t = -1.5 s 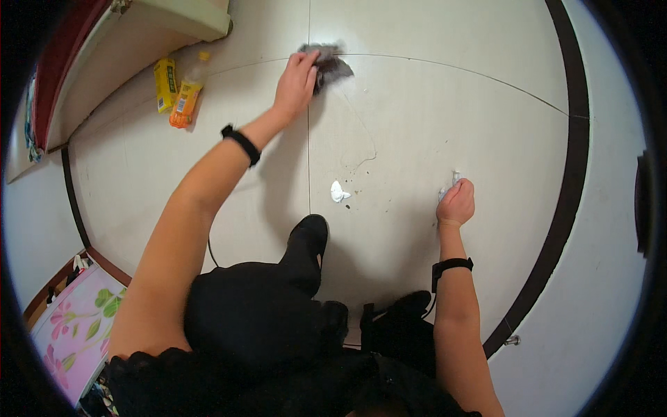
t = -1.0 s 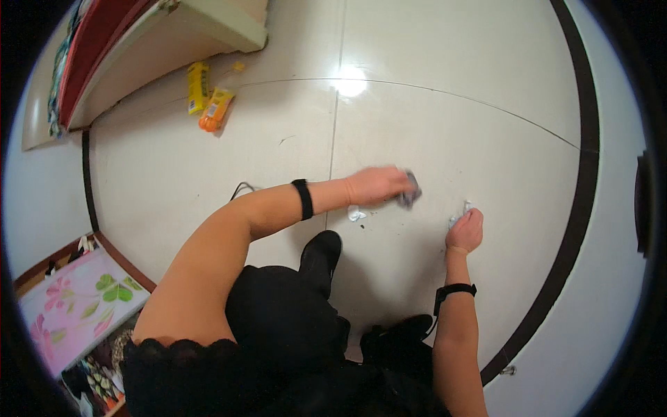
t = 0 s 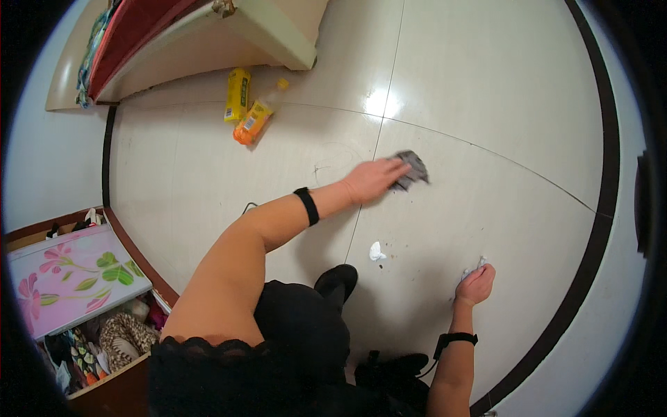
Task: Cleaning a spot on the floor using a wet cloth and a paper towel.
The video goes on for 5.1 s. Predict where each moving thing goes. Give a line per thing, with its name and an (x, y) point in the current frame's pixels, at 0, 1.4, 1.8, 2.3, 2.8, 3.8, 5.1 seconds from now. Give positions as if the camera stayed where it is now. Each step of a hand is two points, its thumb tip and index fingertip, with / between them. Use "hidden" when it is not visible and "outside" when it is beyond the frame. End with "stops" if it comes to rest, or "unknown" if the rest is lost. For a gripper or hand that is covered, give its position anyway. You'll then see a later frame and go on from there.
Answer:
gray wet cloth: (411, 169) (418, 86) (449, 256) (526, 148) (454, 214) (366, 97) (352, 164)
left hand: (388, 175)/(406, 159) (411, 98)/(423, 86) (433, 247)/(449, 254) (519, 158)/(530, 148) (432, 208)/(453, 217) (352, 108)/(364, 91) (346, 187)/(350, 163)

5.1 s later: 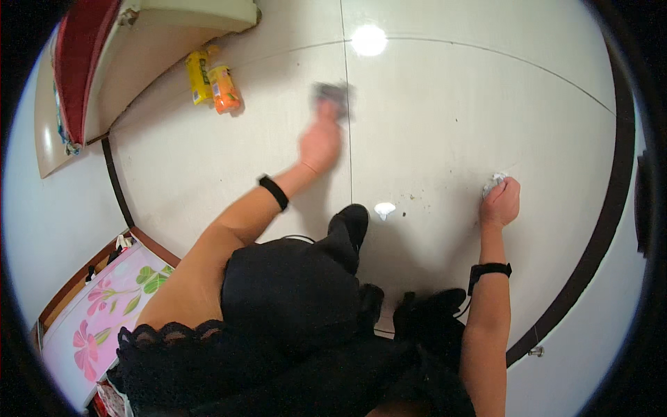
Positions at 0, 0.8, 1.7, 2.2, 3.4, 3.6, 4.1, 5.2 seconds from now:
gray wet cloth: (331, 100) (438, 120) (400, 138) (414, 98) (424, 97) (427, 122) (423, 143) (412, 183)
crumpled white paper towel: (494, 183) (491, 180) (493, 183) (516, 175) (448, 153) (433, 149) (518, 155) (498, 234)
left hand: (332, 125)/(329, 100) (420, 132)/(437, 122) (383, 159)/(400, 141) (389, 116)/(409, 94) (396, 109)/(417, 91) (400, 137)/(423, 121) (399, 152)/(426, 139) (376, 189)/(398, 171)
right hand: (502, 178)/(504, 175) (500, 176)/(501, 172) (501, 178)/(503, 175) (532, 164)/(532, 163) (479, 55)/(484, 52) (438, 156)/(440, 154) (514, 161)/(519, 155) (490, 241)/(505, 228)

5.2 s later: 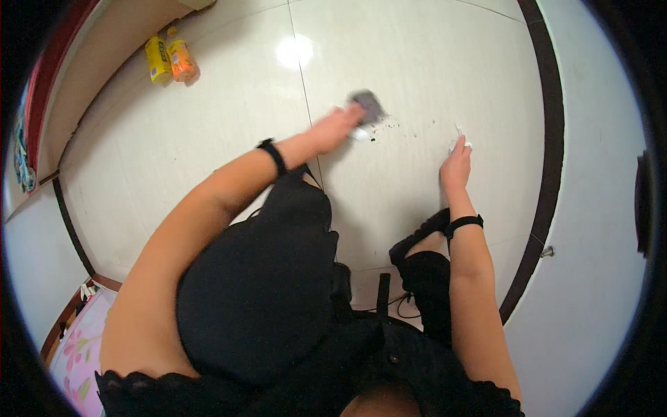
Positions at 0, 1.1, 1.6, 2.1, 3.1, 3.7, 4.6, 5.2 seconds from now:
gray wet cloth: (366, 107) (318, 83) (319, 88) (315, 92) (317, 91) (311, 99) (311, 106) (306, 107)
crumpled white paper towel: (460, 141) (400, 96) (395, 143) (420, 152) (409, 171) (320, 154) (423, 195) (416, 149)
small white paper scrap: (360, 134) (360, 134) (390, 153) (416, 170) hidden hidden hidden hidden
left hand: (333, 120)/(350, 100) (304, 96)/(319, 73) (303, 102)/(323, 81) (294, 105)/(312, 85) (297, 100)/(309, 83) (293, 93)/(307, 79) (292, 110)/(308, 95) (289, 113)/(304, 98)
right hand: (455, 151)/(464, 134) (390, 114)/(395, 93) (414, 150)/(401, 140) (417, 176)/(420, 148) (416, 178)/(409, 166) (331, 164)/(322, 157) (436, 197)/(421, 186) (422, 157)/(419, 145)

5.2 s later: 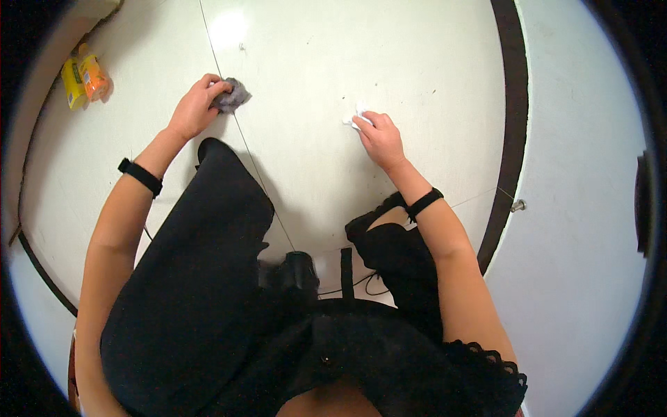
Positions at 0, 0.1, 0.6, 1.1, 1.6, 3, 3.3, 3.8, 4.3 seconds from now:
gray wet cloth: (229, 95) (229, 97) (226, 98) (226, 98) (202, 97) (199, 90) (198, 94) (200, 73) (197, 80)
crumpled white paper towel: (359, 118) (373, 121) (313, 135) (315, 108) (320, 32) (321, 174) (411, 67) (305, 138) (440, 68)
left hand: (212, 105)/(226, 85) (211, 108)/(225, 86) (209, 106)/(223, 87) (209, 108)/(219, 91) (191, 107)/(195, 88) (189, 97)/(194, 78) (188, 100)/(193, 82) (198, 84)/(195, 66) (194, 89)/(192, 71)
right hand: (367, 125)/(361, 114) (387, 121)/(386, 111) (325, 143)/(313, 129) (321, 109)/(314, 96) (321, 39)/(329, 30) (338, 174)/(331, 163) (410, 77)/(413, 68) (313, 144)/(304, 134) (437, 77)/(440, 67)

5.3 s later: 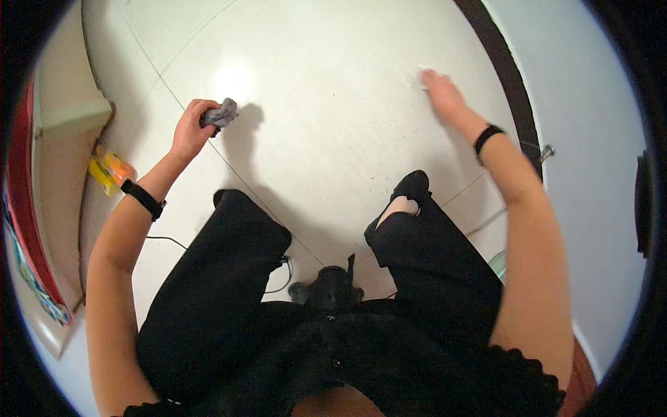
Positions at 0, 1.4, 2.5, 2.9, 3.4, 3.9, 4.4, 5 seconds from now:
gray wet cloth: (219, 116) (401, 137) (243, 93) (434, 128) (221, 71) (390, 97) outside (295, 2)
crumpled white paper towel: (424, 75) (424, 93) (496, 149) (493, 142) (495, 149) hidden hidden (495, 152)
left hand: (207, 125)/(213, 107) (400, 146)/(411, 135) (259, 87)/(238, 83) (434, 145)/(447, 130) (236, 61)/(216, 62) (392, 116)/(398, 92) outside (311, 7)/outside
right hand: (419, 78)/(418, 68) (432, 96)/(432, 85) (484, 152)/(497, 143) (481, 146)/(494, 136) (484, 152)/(495, 143) (487, 162)/(496, 151) stops

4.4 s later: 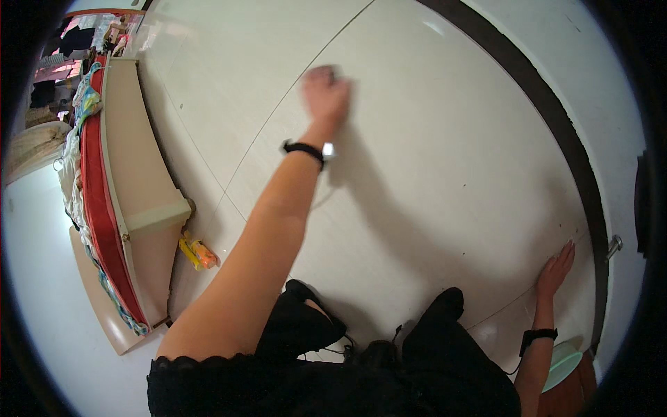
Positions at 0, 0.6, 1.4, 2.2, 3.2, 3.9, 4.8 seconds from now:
gray wet cloth: (327, 77) (329, 100) (411, 79) (530, 249) (386, 202) (375, 196) (378, 192)
crumpled white paper towel: hidden (568, 243) (571, 248) (564, 243) (499, 249) hidden hidden
left hand: (344, 79)/(332, 70) (347, 102)/(324, 85) (424, 92)/(413, 63) (524, 271)/(541, 248) (387, 212)/(386, 191) (374, 201)/(364, 187) (377, 197)/(366, 184)
right hand: (558, 253)/(570, 238) (556, 251)/(569, 238) (557, 257)/(570, 242) (552, 254)/(566, 238) (498, 263)/(494, 246) (548, 172)/(553, 152) (539, 212)/(552, 198)

